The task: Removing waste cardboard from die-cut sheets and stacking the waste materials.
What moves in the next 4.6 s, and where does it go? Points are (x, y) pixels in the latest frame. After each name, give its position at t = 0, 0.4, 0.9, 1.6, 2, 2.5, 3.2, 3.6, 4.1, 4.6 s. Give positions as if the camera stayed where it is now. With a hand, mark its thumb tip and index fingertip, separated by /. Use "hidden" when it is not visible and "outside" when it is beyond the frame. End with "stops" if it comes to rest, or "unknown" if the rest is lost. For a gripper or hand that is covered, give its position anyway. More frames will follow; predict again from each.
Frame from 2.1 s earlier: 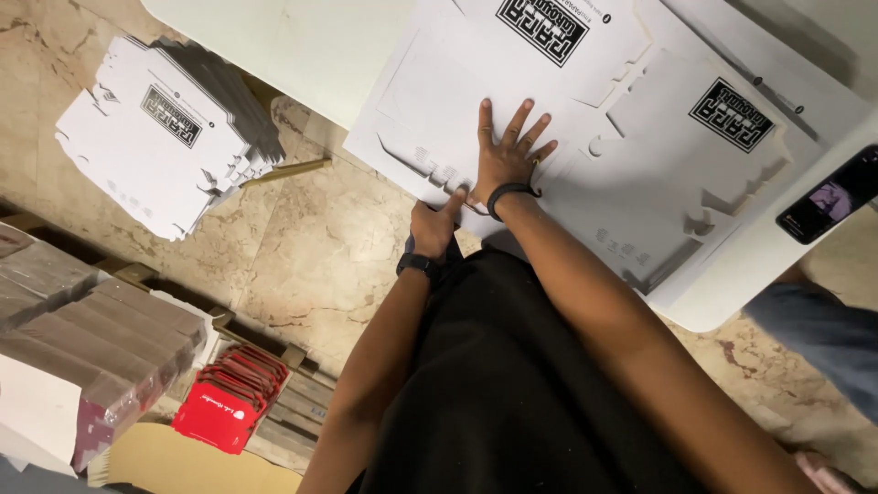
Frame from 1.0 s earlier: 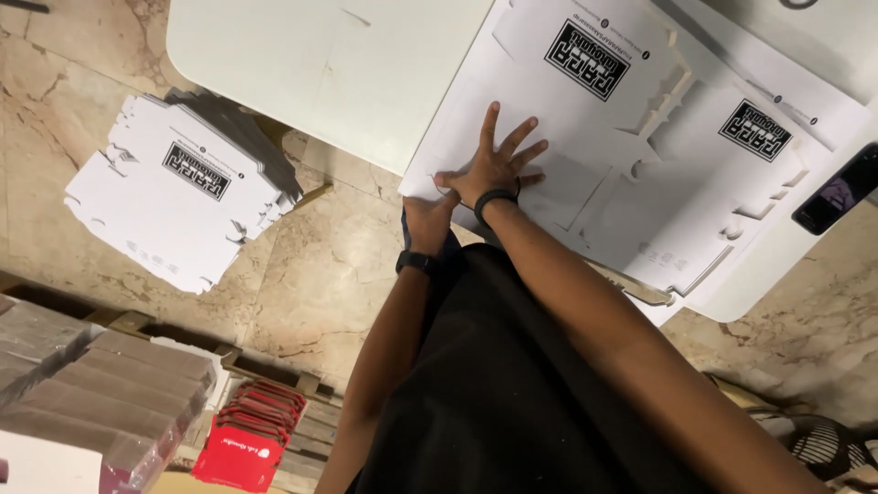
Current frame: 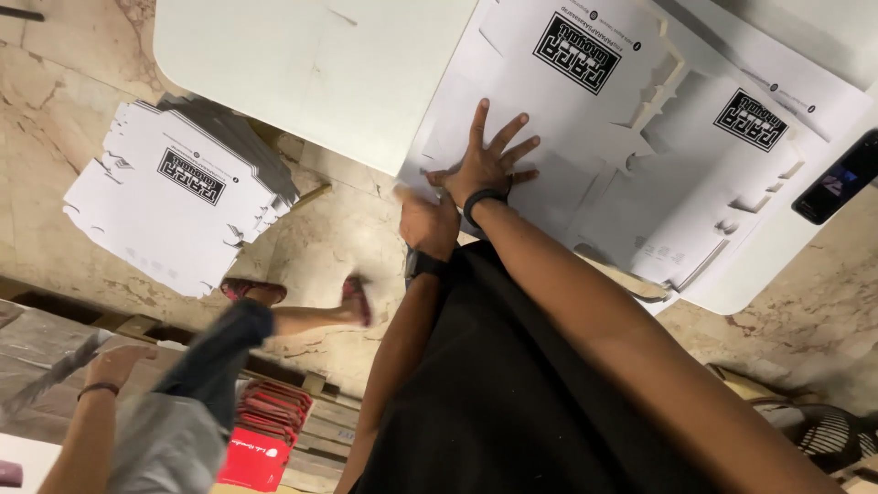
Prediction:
white die-cut cardboard sheet frame: (620, 145) (623, 148) (631, 144) (621, 155) (623, 156) (617, 159) (622, 158) (616, 151) (643, 153) (604, 155)
left hand: (443, 196)/(415, 191) (444, 198)/(406, 188) (450, 141)/(420, 141) (444, 142)/(408, 162) (437, 151)/(417, 166) (433, 158)/(402, 181) (437, 178)/(410, 185) (433, 180)/(405, 184) (463, 184)/(457, 124) (538, 241)/(596, 164)
right hand: (428, 177)/(487, 102) (429, 176)/(488, 100) (438, 157)/(524, 117) (433, 152)/(524, 119) (437, 151)/(526, 119) (434, 178)/(508, 128) (430, 181)/(501, 129) (436, 184)/(502, 125) (547, 269)/(543, 287) (554, 255)/(529, 237)

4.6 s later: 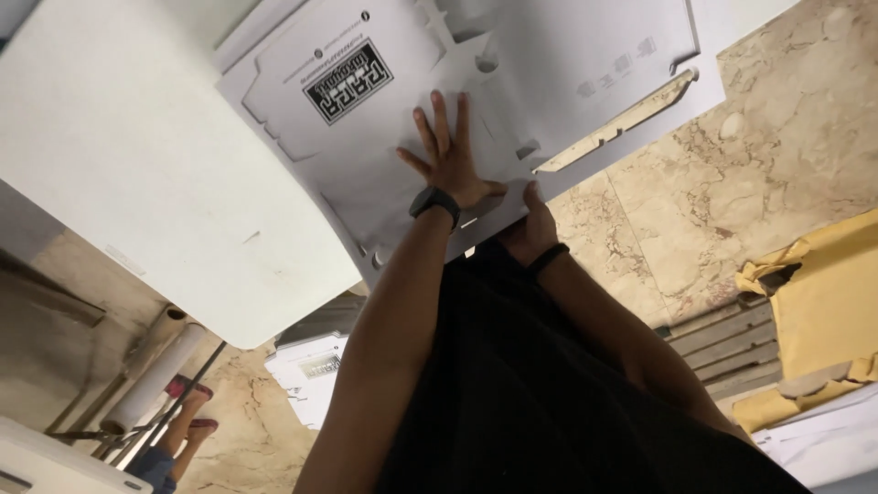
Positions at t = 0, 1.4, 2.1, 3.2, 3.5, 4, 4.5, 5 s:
white die-cut cardboard sheet frame: (473, 66) (471, 74) (472, 70) (460, 75) (461, 67) (461, 71) (448, 82) (457, 78)
left hand: (505, 193)/(461, 99) (491, 196)/(464, 106) (504, 200)/(464, 102) (297, 142)/(300, 165) (308, 159)/(306, 174) (315, 182)/(316, 196) (324, 210)/(317, 197) (323, 188)/(320, 193)
right hand: (534, 181)/(506, 186) (499, 187)/(523, 185) (515, 183)/(526, 193) (309, 161)/(334, 180) (306, 157)/(320, 171) (317, 163)/(331, 175) (319, 196)/(346, 200) (322, 191)/(339, 198)

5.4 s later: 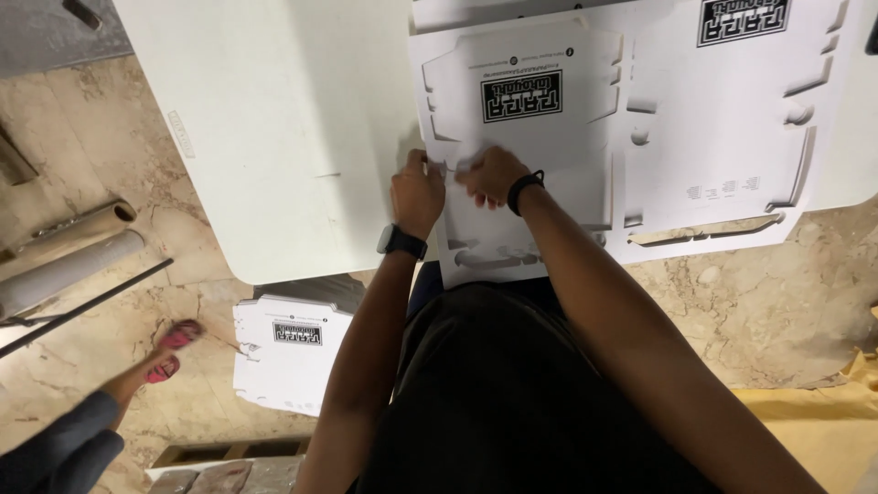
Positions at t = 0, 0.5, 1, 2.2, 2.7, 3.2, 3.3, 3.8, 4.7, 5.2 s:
left hand: (431, 170)/(423, 161) (434, 172)/(416, 160) (450, 146)/(433, 158) (443, 138)/(428, 167) (452, 148)/(435, 173) (456, 174)/(428, 181) (457, 185)/(430, 185) (449, 190)/(428, 189) (439, 187)/(424, 170) (442, 182)/(420, 156)
right hand: (455, 183)/(465, 193) (457, 186)/(465, 199) (448, 168)/(467, 191) (457, 154)/(467, 184) (456, 165)/(463, 183) (468, 172)/(473, 196) (462, 185)/(477, 209) (458, 196)/(475, 212) (458, 197)/(473, 209) (592, 150)/(602, 146)

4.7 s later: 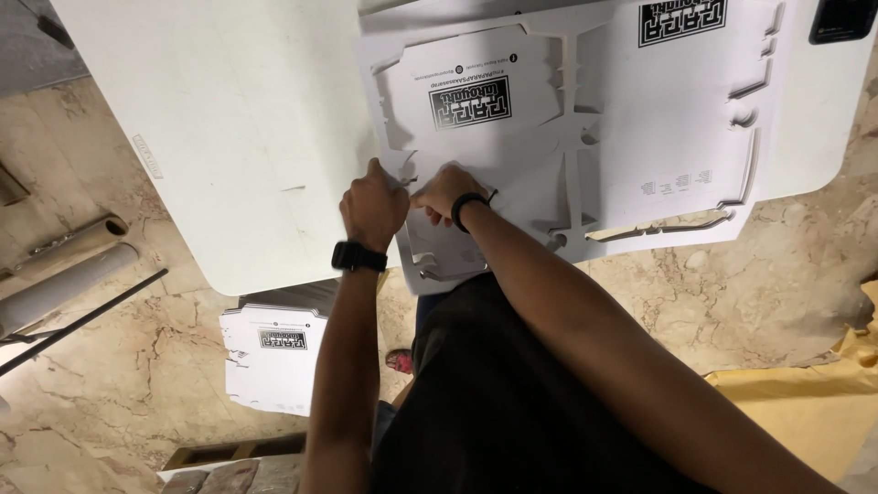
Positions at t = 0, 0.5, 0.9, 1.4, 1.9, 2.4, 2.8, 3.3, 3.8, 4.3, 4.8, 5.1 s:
left hand: (394, 194)/(380, 178) (397, 188)/(375, 164) (527, 164)/(482, 102) (557, 147)/(476, 92) (559, 145)/(473, 92) (558, 136)/(471, 90) (551, 166)/(488, 92) (554, 175)/(499, 93) (557, 176)/(499, 89) (532, 149)/(475, 94) (552, 122)/(466, 92) (563, 143)/(474, 88)
right hand: (410, 204)/(426, 215) (544, 150)/(554, 146) (558, 149)/(583, 136) (568, 140)/(586, 138) (569, 147)/(581, 147) (561, 151)/(569, 154) (562, 145)/(581, 144) (558, 144)/(566, 155) (577, 128)/(571, 151) (563, 139)/(572, 141) (559, 143)/(563, 147) (555, 141)/(564, 144)

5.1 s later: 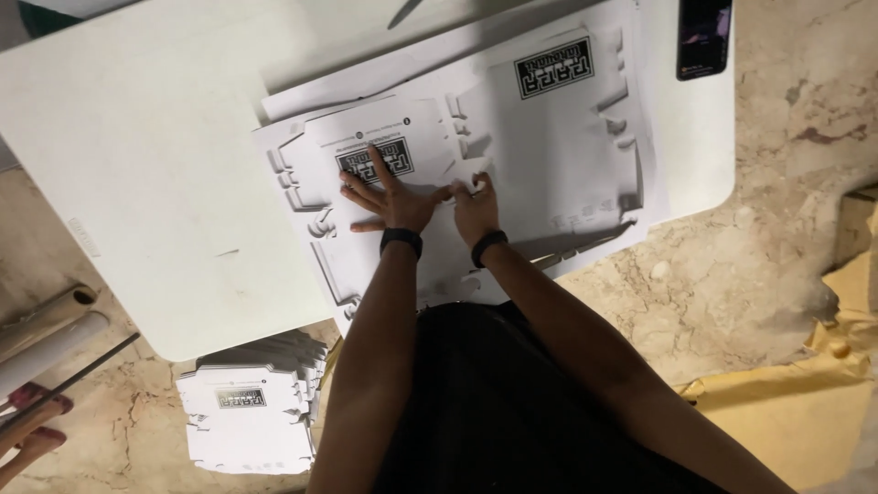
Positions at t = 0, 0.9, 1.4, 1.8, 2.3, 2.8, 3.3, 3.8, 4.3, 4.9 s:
left hand: (457, 188)/(366, 148) (362, 227)/(340, 197) (327, 243)/(317, 203) (326, 249)/(311, 216) (328, 256)/(313, 221) (333, 274)/(316, 229) (328, 246)/(309, 208) (324, 248)/(311, 213) (322, 243)/(315, 207) (318, 242)/(306, 208)
right hand: (459, 184)/(471, 185) (467, 182)/(482, 184) (470, 182)/(476, 189) (468, 179)/(478, 185) (467, 177)/(481, 182) (466, 177)/(478, 183) (465, 178)/(477, 183) (466, 180)/(475, 187) (462, 181)/(471, 183) (625, 169)/(632, 113)

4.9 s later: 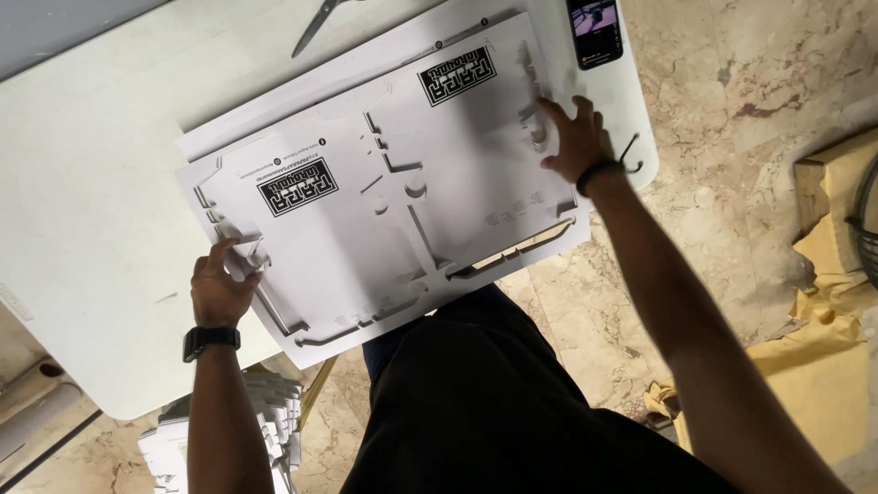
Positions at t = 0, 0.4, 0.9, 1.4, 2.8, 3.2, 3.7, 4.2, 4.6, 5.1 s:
right hand: (544, 162)/(538, 108) (548, 153)/(536, 115) (553, 153)/(532, 117) (558, 153)/(547, 112) (557, 148)/(548, 109) (562, 151)/(547, 108) (568, 146)/(550, 107) (570, 145)/(554, 107) (576, 131)/(558, 94) (583, 140)/(561, 90)

